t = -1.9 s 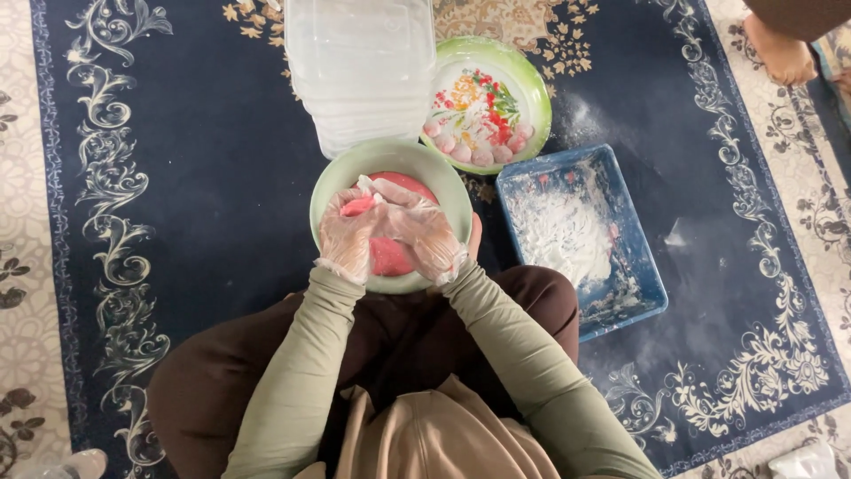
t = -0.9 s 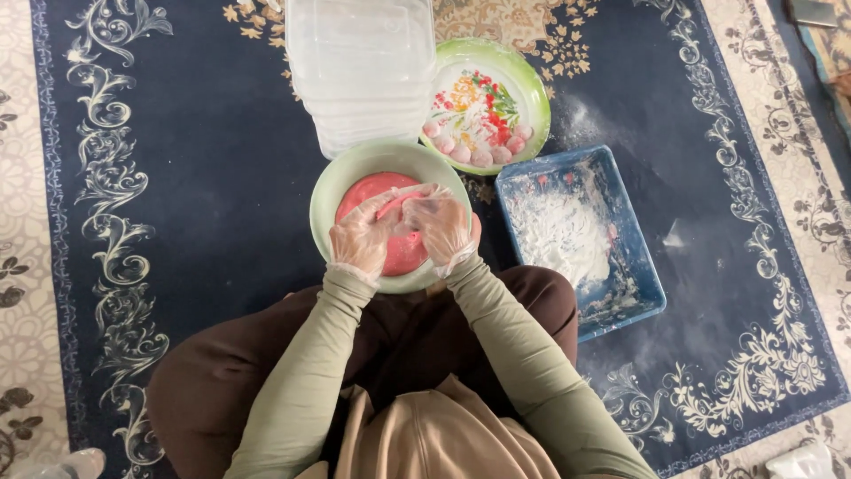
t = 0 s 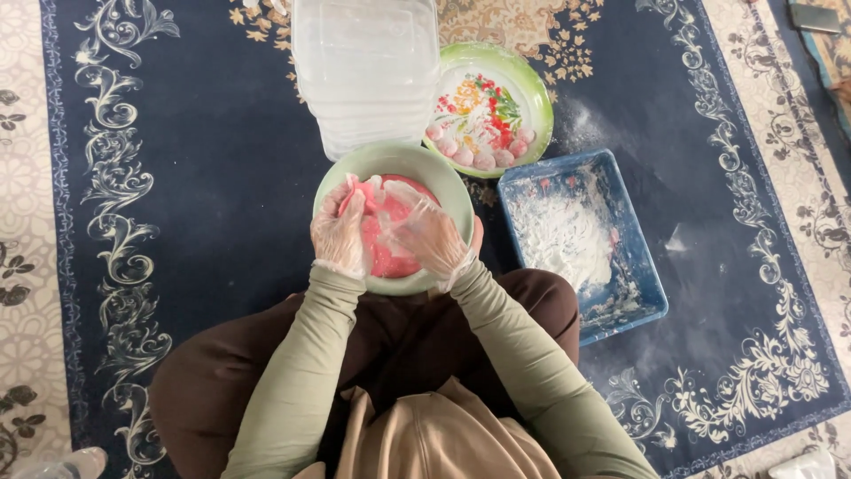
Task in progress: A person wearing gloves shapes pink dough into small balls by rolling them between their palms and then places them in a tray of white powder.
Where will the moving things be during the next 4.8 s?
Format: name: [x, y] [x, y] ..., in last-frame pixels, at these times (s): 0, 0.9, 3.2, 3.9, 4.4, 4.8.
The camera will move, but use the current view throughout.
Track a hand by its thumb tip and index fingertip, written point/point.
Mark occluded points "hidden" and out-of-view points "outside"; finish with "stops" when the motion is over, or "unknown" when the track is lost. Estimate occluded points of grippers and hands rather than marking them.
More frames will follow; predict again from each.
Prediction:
small pink dough ball: [351, 202] [385, 196] hidden hidden hidden [378, 233]
left hand: [365, 189]/[355, 176] [403, 204]/[382, 173] [399, 221]/[411, 198] [408, 225]/[411, 194] [387, 213]/[399, 191] [319, 204]/[366, 163]
right hand: [446, 212]/[405, 195] [416, 222]/[400, 198] [465, 215]/[440, 189] [428, 209]/[441, 176] [451, 206]/[423, 174] [458, 194]/[404, 167]

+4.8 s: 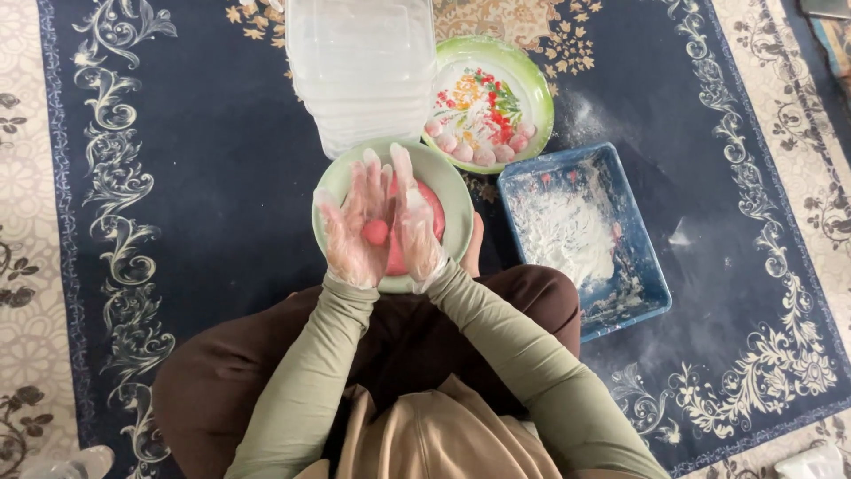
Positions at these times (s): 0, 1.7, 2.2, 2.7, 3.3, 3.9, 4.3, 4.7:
small pink dough ball: [376, 232] hidden hidden [370, 220] [388, 227] [404, 233] [375, 238] hidden
left hand: [317, 204]/[364, 162] [399, 198]/[405, 151] [369, 192]/[367, 169] [331, 213]/[346, 169] [367, 207]/[388, 182] [398, 218]/[385, 178] [362, 211]/[345, 169] [408, 235]/[400, 180]
right hand: [456, 191]/[402, 165] [407, 194]/[426, 140] [460, 200]/[375, 176] [379, 214]/[384, 157] [378, 190]/[397, 138] [458, 210]/[421, 170] [422, 207]/[380, 176] [455, 196]/[417, 177]

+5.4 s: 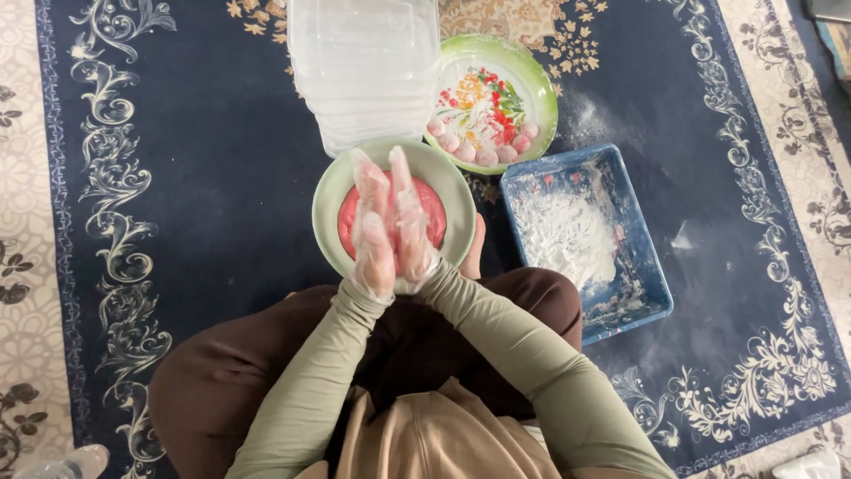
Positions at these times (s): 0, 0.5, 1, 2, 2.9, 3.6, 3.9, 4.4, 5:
small pink dough ball: hidden hidden [380, 235] hidden [559, 204] [552, 218] [552, 218] [552, 218] hidden
left hand: [332, 214]/[365, 161] [352, 205]/[390, 173] [365, 206]/[347, 168] [427, 229]/[425, 177] [369, 189]/[361, 153] [379, 178]/[366, 151] [380, 176]/[366, 147] [382, 179]/[371, 154] [388, 178]/[375, 152]
right hand: [469, 193]/[407, 164] [403, 222]/[389, 173] [423, 214]/[385, 179] [453, 195]/[422, 170] [539, 213]/[547, 180] [566, 235]/[569, 233] [576, 220]/[577, 220] [558, 205]/[562, 200] [519, 244]/[514, 225]

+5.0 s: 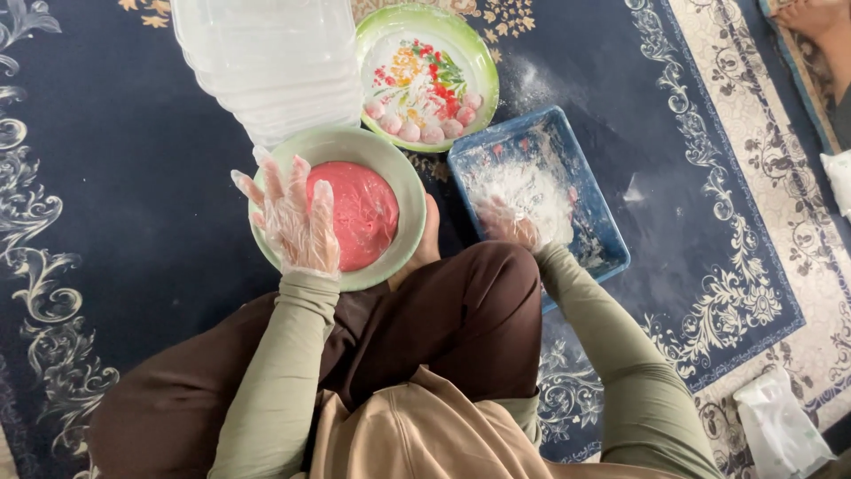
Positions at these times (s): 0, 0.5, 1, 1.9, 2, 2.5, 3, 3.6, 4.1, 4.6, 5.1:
left hand: [322, 183]/[303, 156] [321, 182]/[303, 160] [325, 187]/[307, 164] [328, 190]/[309, 168] [332, 191]/[315, 169] [322, 192]/[309, 169] [323, 193]/[311, 170] [322, 192]/[303, 166] [321, 183]/[309, 158] [302, 190]/[293, 174] [325, 196]/[310, 180]
right hand: [476, 226]/[468, 208] [484, 230]/[485, 217] [487, 220]/[493, 210] [486, 202]/[478, 186] [479, 204]/[488, 195] [531, 167]/[512, 179] [521, 178]/[529, 188] [433, 121]/[438, 115] [408, 86]/[404, 81] [400, 77]/[403, 89] [379, 260]/[372, 239]

